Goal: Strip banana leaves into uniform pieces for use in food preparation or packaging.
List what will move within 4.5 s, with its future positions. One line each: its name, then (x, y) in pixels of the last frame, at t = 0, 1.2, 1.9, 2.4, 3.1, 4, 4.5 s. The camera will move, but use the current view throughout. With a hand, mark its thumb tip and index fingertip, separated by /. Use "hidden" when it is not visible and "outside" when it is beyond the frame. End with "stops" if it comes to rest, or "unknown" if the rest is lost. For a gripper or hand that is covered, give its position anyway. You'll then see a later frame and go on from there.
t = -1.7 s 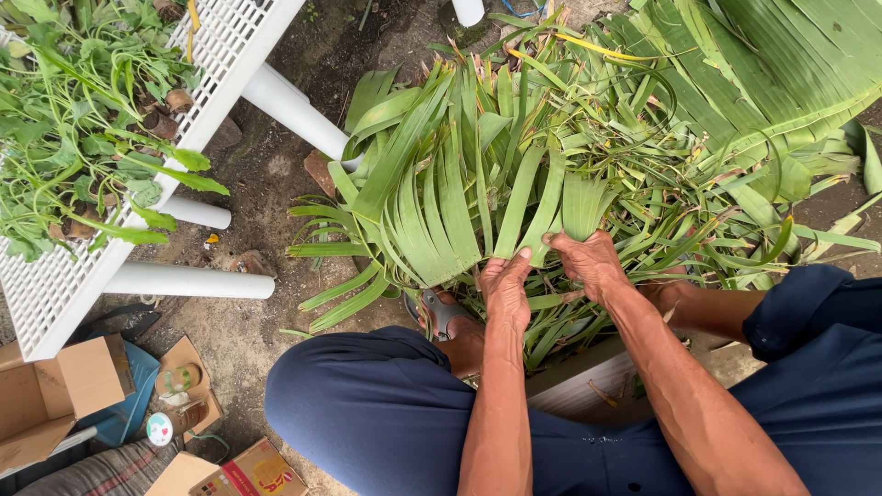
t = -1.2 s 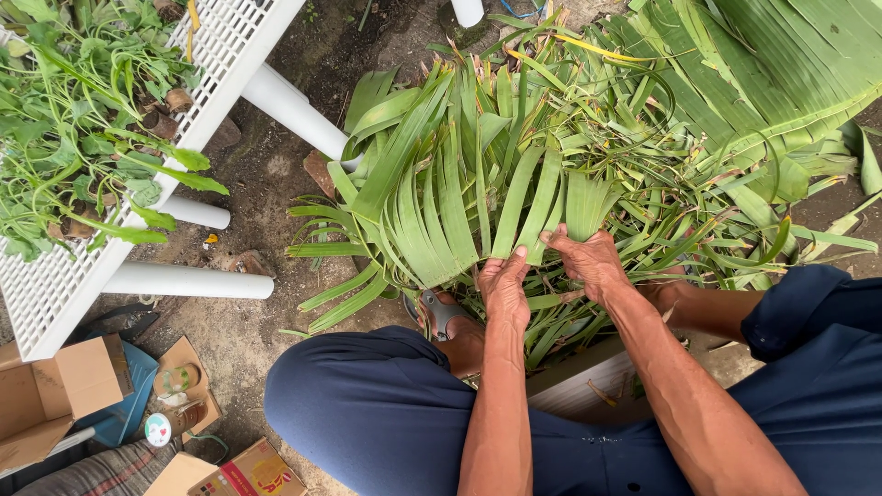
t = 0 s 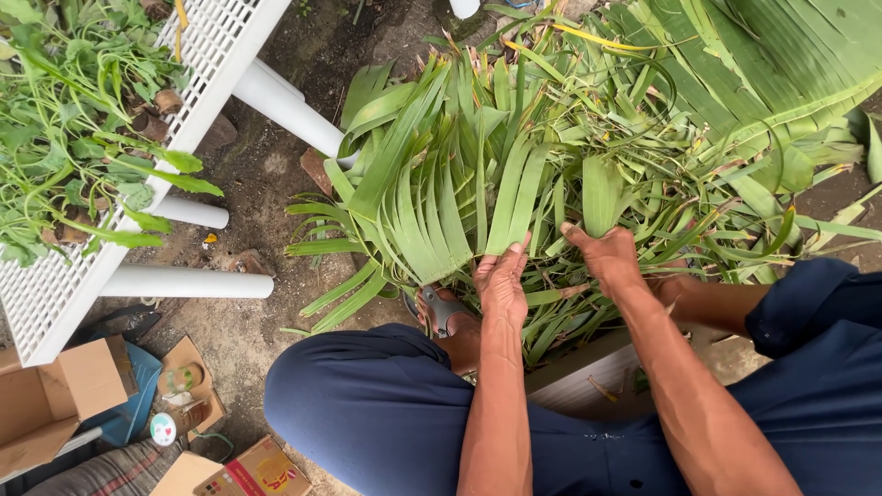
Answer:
bundle of banana leaf strips: (601, 197) (578, 201) (570, 202) (609, 181) (769, 199) (573, 205) (585, 199)
right hand: (570, 242)/(582, 252) (542, 237)/(547, 237) (548, 247)/(550, 247) (595, 192)/(590, 192) (725, 194)/(717, 207) (547, 249)/(556, 264) (537, 230)/(546, 245)

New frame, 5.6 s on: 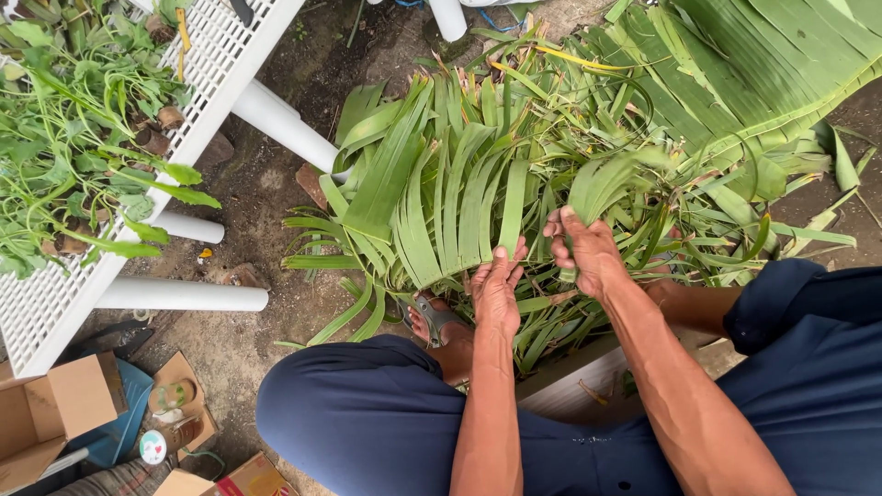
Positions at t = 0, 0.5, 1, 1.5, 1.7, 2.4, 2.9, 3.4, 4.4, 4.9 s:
bundle of banana leaf strips: (595, 193) (558, 204) (559, 203) (556, 207) (559, 207) (594, 200) (567, 193) (597, 194) (610, 193) (558, 203)
left hand: (503, 248)/(510, 255) (507, 252)/(507, 254) (513, 253)/(508, 246) (513, 252)/(511, 243) (511, 250)/(511, 243) (506, 250)/(512, 246) (473, 249)/(508, 259) (487, 235)/(500, 228) (502, 254)/(513, 249) (479, 253)/(497, 249)
right hand: (562, 212)/(549, 221) (529, 246)/(533, 246) (532, 246)/(537, 245) (537, 247)/(539, 250) (529, 243)/(532, 242) (547, 204)/(545, 224) (528, 224)/(537, 231) (562, 207)/(576, 208) (575, 214)/(568, 217) (526, 239)/(538, 246)

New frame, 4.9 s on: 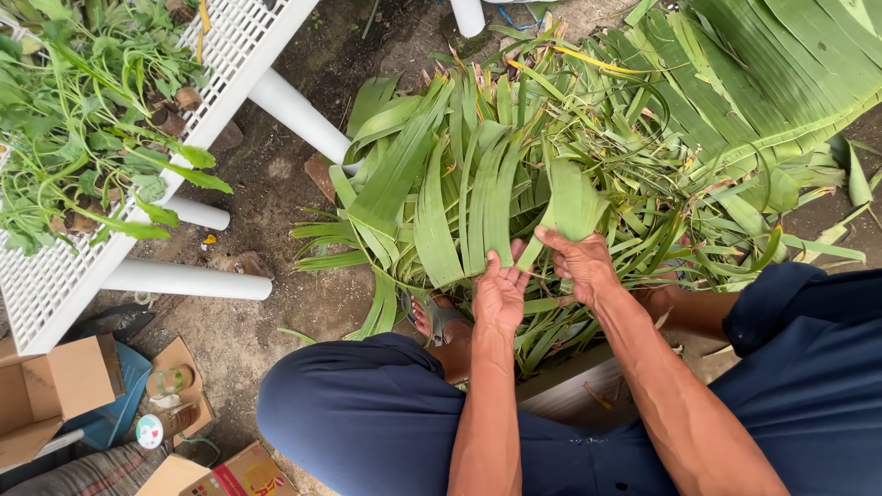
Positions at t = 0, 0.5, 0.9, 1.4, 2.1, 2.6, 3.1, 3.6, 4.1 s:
split banana leaf section: (471, 214) (466, 211) (481, 212) (482, 212) (494, 205) (497, 192) stops
bundle of banana leaf strips: (573, 203) (732, 152) (612, 200) (576, 199) (605, 187) (587, 196) (602, 190) stops
left hand: (491, 250)/(509, 246) (498, 249)/(506, 258) (515, 253)/(521, 251) (521, 257)/(515, 252) (537, 280)/(532, 295) (532, 220)/(529, 208) (531, 231)/(529, 221) stops
right hand: (539, 238)/(551, 245) (677, 149)/(679, 154) (581, 221)/(577, 213) (540, 242)/(545, 238) (551, 223)/(561, 217) (547, 243)/(552, 227) (555, 225)/(561, 220) stops

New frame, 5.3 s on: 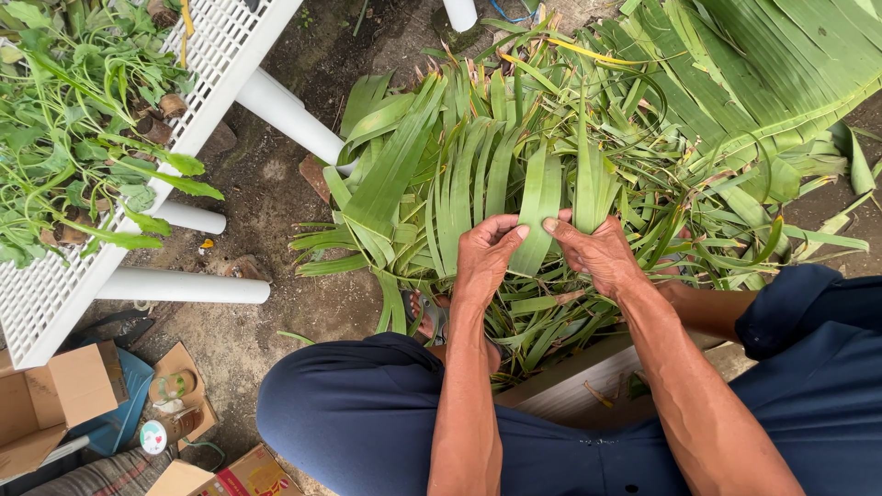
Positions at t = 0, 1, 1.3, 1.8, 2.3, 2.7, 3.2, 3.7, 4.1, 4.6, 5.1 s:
split banana leaf section: (489, 196) (490, 195) (490, 195) (486, 190) (484, 213) (490, 205) (474, 212) (491, 207) (483, 210) (475, 215) (483, 214)
bundle of banana leaf strips: (594, 194) (594, 194) (591, 196) (627, 204) (587, 207) (588, 206) (638, 193) (595, 205) (595, 225) (621, 209) (583, 211)
left hand: (526, 228)/(524, 222) (529, 231)/(525, 227) (530, 232)/(526, 227) (522, 231)/(519, 224) (493, 250)/(506, 261) (507, 248)/(514, 250) (508, 252)/(516, 253) (526, 253)/(532, 259) (510, 248)/(516, 253) (502, 249)/(508, 249) (511, 253)/(525, 252)
right hand: (547, 225)/(554, 222) (546, 230)/(552, 225) (544, 230)/(554, 233) (578, 208)/(577, 228) (545, 247)/(554, 244) (546, 241)/(551, 238) (620, 192)/(622, 197) (587, 235)/(579, 222) (575, 215)/(560, 233) (588, 213)/(578, 222) (536, 238)/(550, 252)

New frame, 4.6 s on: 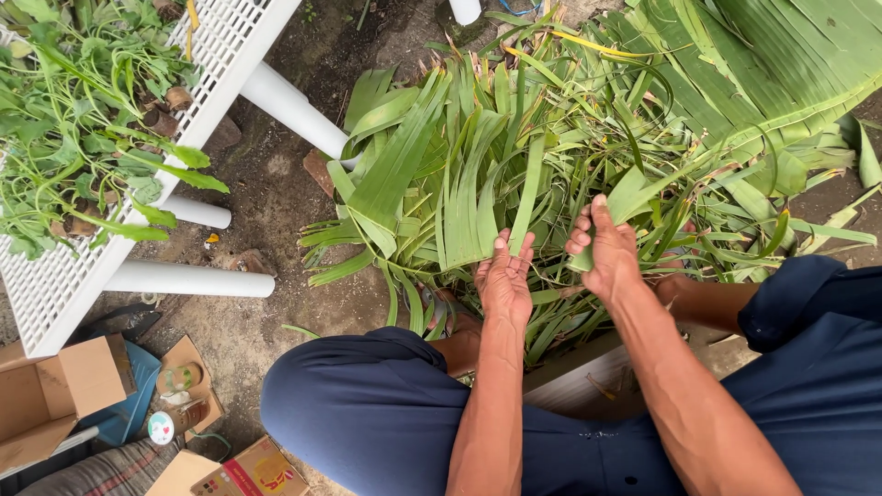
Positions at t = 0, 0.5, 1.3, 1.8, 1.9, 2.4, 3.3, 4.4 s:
split banana leaf section: (477, 207) (485, 206) (502, 196) (504, 200) (505, 200) (505, 197) (501, 204) (477, 216)
bundle of banana leaf strips: (623, 200) (585, 201) (625, 179) (591, 194) (584, 195) (587, 194) (611, 184) (652, 193)
left hand: (504, 241)/(510, 241) (513, 245)/(527, 244) (537, 246)/(544, 253) (537, 246)/(542, 258) (536, 248)/(541, 259) (535, 245)/(534, 247) (536, 249)/(538, 261) (499, 250)/(500, 247)
right hand: (590, 204)/(580, 213) (538, 229)/(551, 243) (600, 204)/(598, 200) (555, 235)/(558, 234) (551, 241)/(555, 239) (557, 243)/(559, 238) (581, 198)/(584, 207) (614, 196)/(621, 199)

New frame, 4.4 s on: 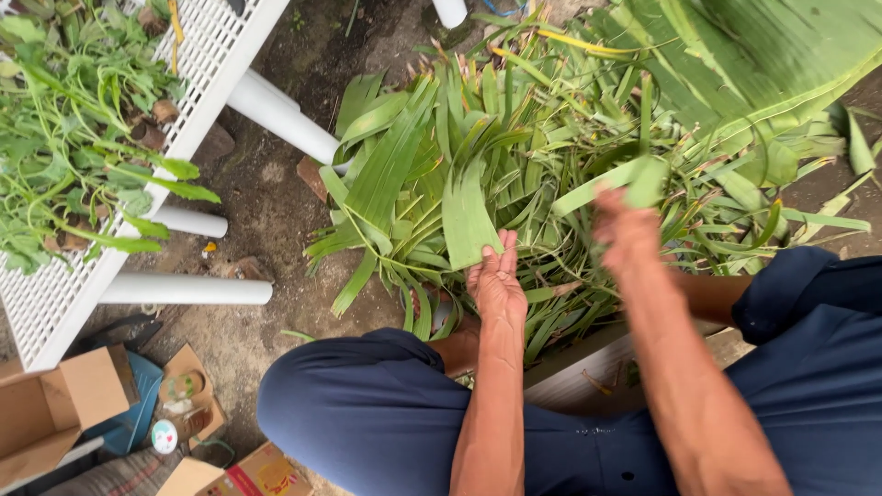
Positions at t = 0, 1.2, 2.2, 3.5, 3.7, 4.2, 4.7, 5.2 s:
split banana leaf section: (469, 214) (503, 198) (516, 196) (524, 197) (524, 197) (538, 216) (520, 209) (513, 218)
bundle of banana leaf strips: (641, 186) (581, 187) (586, 187) (572, 191) (571, 191) (635, 156) (674, 185) (604, 192)
left hand: (491, 246)/(493, 244) (504, 240)/(504, 250) (513, 238)/(508, 249) (524, 243)/(518, 243) (523, 243)/(517, 242) (522, 254)/(519, 252) (515, 245)/(510, 254) (516, 243)/(524, 247)
right hand: (603, 190)/(611, 193) (544, 221)/(553, 230) (550, 220)/(552, 222) (543, 236)/(548, 227) (536, 239)/(545, 228) (592, 168)/(617, 164) (614, 177)/(619, 185) (565, 209)/(578, 220)

